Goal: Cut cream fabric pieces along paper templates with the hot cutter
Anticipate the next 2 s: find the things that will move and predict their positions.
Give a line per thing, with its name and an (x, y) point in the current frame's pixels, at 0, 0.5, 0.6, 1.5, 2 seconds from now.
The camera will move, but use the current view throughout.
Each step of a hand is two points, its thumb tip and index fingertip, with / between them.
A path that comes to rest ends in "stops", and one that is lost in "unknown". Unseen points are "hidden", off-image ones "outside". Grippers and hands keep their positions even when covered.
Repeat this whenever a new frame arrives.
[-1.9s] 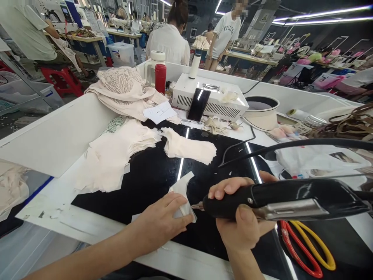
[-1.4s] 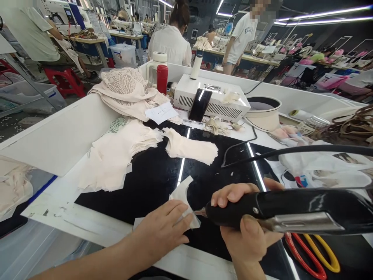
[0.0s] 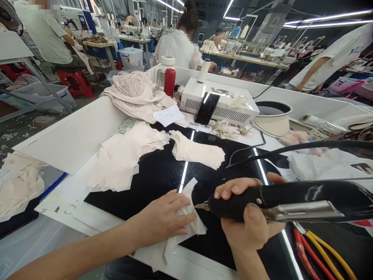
black handheld hot cutter: (291, 202) (287, 205) (287, 206) (291, 211) (277, 208)
cream fabric piece: (182, 221) (185, 226) (185, 230) (188, 230) (189, 228)
left hand: (187, 235)/(196, 217) (193, 239)/(197, 219) (192, 227)/(195, 214) (168, 199)/(188, 209) (166, 204)/(186, 212)
right hand: (245, 197)/(272, 176) (238, 199)/(266, 178) (240, 203)/(267, 180) (240, 208)/(265, 183) (242, 203)/(268, 181)

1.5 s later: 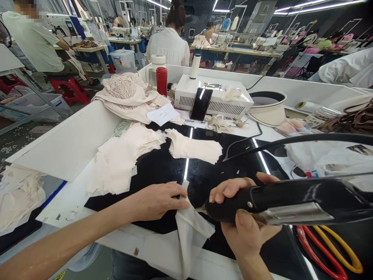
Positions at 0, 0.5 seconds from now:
black handheld hot cutter: (287, 202) (272, 201)

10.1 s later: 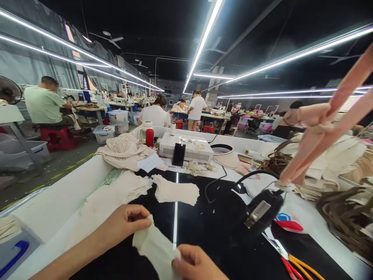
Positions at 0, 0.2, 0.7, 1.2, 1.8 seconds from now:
cream fabric piece: (156, 249) (167, 192) (173, 192) (179, 192) (178, 190)
left hand: (152, 221)/(148, 227) (155, 184)/(154, 187) (157, 197)/(163, 199) (171, 196)/(175, 189) (168, 196)/(171, 187)
right hand: (168, 263)/(173, 268) (183, 197)/(179, 197) (190, 198)/(182, 195) (191, 201)/(184, 195) (191, 198)/(185, 200)

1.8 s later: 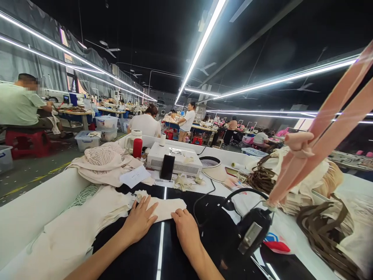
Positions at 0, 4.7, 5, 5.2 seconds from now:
left hand: (154, 216)/(157, 204) outside outside outside
right hand: (179, 218)/(172, 220) outside unknown

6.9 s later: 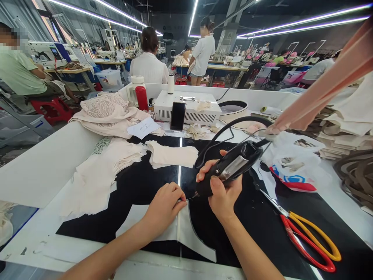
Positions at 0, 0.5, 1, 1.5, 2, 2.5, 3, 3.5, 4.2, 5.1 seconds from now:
cream fabric piece: (166, 226) (166, 226) (166, 226) (166, 226) (165, 227) (164, 227) (164, 227) (164, 227) (164, 228) (154, 220)
left hand: (183, 202)/(183, 204) (184, 204)/(186, 199) (184, 204)/(185, 198) (183, 202)/(184, 200) (187, 219)/(186, 222) (184, 218)/(187, 215) (187, 218)/(189, 212) (187, 218)/(190, 213) (187, 221)/(190, 214) (180, 213)/(183, 206)
right hand: (210, 175)/(221, 157) (214, 175)/(219, 158) (212, 176)/(218, 160) (207, 177)/(215, 158) (205, 178)/(213, 159) (205, 179)/(213, 160) (208, 177)/(215, 158) (204, 178)/(212, 160) (203, 177)/(211, 160) (199, 181)/(216, 156)

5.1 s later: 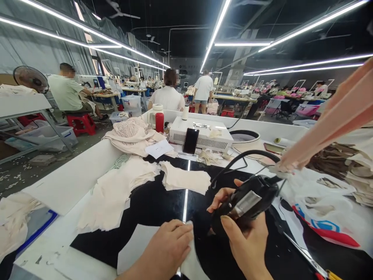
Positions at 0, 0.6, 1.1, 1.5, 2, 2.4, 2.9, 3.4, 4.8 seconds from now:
black handheld hot cutter: (245, 204) (284, 236) (292, 248) (287, 246) (295, 248) (295, 257) (305, 262) (294, 257) (280, 240)
cream fabric piece: (163, 249) (160, 242) (159, 241) (158, 242) stops
left hand: (192, 246)/(196, 238) (193, 274)/(200, 263) outside/(208, 267) outside/(206, 265) outside/(208, 264) (199, 275)/(206, 263) (191, 255)/(200, 256) (188, 252)/(198, 254) (190, 255)/(197, 258)
right hand: (218, 210)/(234, 186) (243, 231)/(254, 218) (250, 244)/(262, 226) (248, 243)/(258, 226) (251, 245)/(261, 228) (250, 250)/(261, 231) (256, 256)/(266, 235) (249, 250)/(260, 234) (237, 233)/(249, 219)

